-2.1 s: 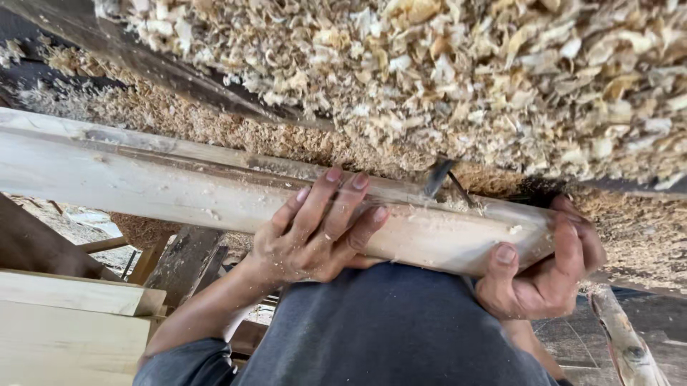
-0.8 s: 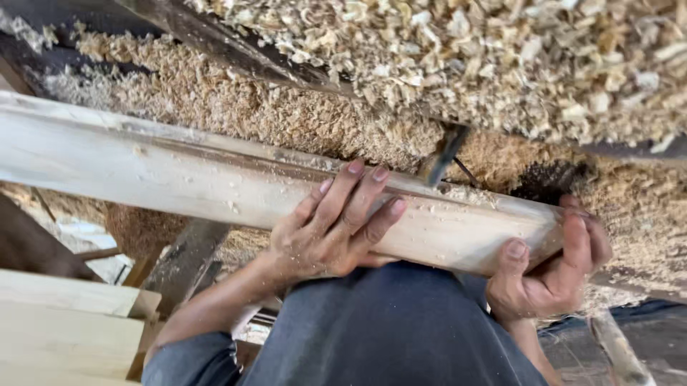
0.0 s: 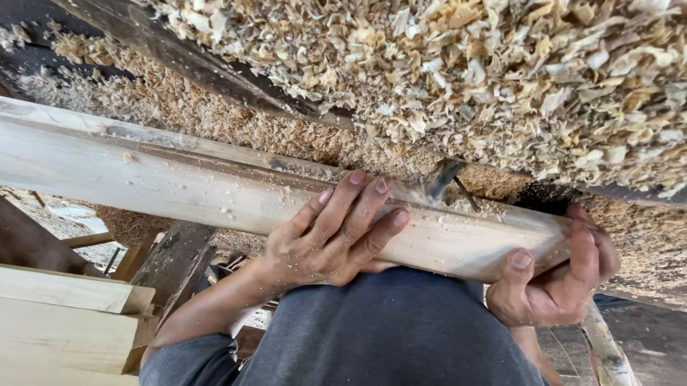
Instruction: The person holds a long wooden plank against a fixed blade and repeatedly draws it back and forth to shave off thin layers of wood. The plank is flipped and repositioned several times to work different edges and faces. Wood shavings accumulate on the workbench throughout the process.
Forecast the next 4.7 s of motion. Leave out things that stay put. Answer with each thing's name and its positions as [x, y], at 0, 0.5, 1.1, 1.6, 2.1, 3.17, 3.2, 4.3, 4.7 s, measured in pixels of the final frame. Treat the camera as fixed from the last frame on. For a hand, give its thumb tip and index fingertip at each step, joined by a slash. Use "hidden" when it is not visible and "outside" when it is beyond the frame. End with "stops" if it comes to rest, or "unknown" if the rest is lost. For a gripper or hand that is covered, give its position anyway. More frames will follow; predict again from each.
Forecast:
pale wooden plank with a dark-streaked edge: [274, 196] [263, 204] [259, 189] [247, 204] [252, 193] [257, 203] [256, 205] [261, 206] [275, 195]
left hand: [389, 273]/[402, 209] [407, 264]/[408, 186] [380, 271]/[381, 208] [381, 279]/[387, 205] [376, 276]/[379, 197] [388, 270]/[390, 201] [392, 270]/[391, 198] [388, 263]/[386, 188] [371, 282]/[374, 221]
right hand: [522, 252]/[581, 230] [541, 232]/[586, 203] [516, 258]/[566, 237] [509, 248]/[564, 220] [510, 253]/[556, 234] [520, 248]/[567, 220] [522, 250]/[567, 221] [519, 236]/[574, 210] [509, 257]/[560, 237]

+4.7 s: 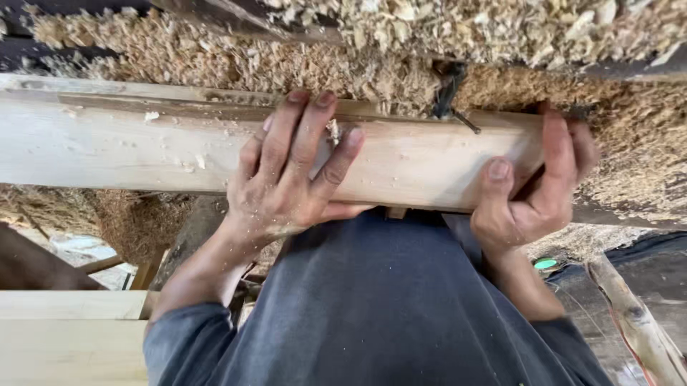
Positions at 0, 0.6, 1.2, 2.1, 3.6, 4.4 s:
pale wooden plank with a dark-streaked edge: [252, 145] [238, 129] [247, 145] [243, 156] [133, 259] [129, 261]
left hand: [360, 226]/[351, 155] [361, 213]/[342, 133] [364, 211]/[351, 136] [386, 204]/[375, 116] [390, 276]/[355, 197] [194, 294]/[186, 247]
right hand: [497, 183]/[543, 148] [495, 165]/[544, 131] [500, 167]/[560, 130] [500, 152]/[555, 100] [501, 261]/[565, 237] [339, 306]/[334, 254]

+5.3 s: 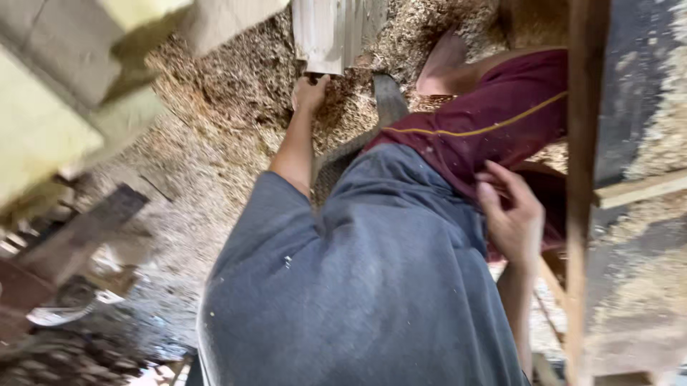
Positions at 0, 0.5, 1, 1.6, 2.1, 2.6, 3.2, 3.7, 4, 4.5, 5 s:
pale wooden plank with a dark-streaked edge: [319, 32] [301, 51] [333, 69] [396, 105] stops
pale wooden plank with small knots: hidden hidden [367, 59] [411, 67] [434, 121] [475, 174] [517, 191] [536, 165] [544, 161] [630, 171] [582, 180]
left hand: [330, 78]/[312, 82] [334, 68]/[284, 64] [370, 76]/[368, 72] [418, 121]/[420, 131] [376, 56]/[402, 58] [458, 109]/[482, 120] [496, 119]/[508, 123] [523, 117]/[500, 123] [528, 116]/[511, 118] [537, 295]/[561, 249] [471, 287]/[531, 254]
right hand: [484, 187]/[491, 167] [504, 206]/[511, 193] [477, 188]/[490, 172] [418, 124]/[424, 121] [507, 242]/[501, 230] [490, 340]/[515, 321] [493, 349]/[511, 346] [512, 318]/[520, 315] [503, 307]/[526, 321] [526, 331]/[541, 338] [512, 339]/[525, 336]

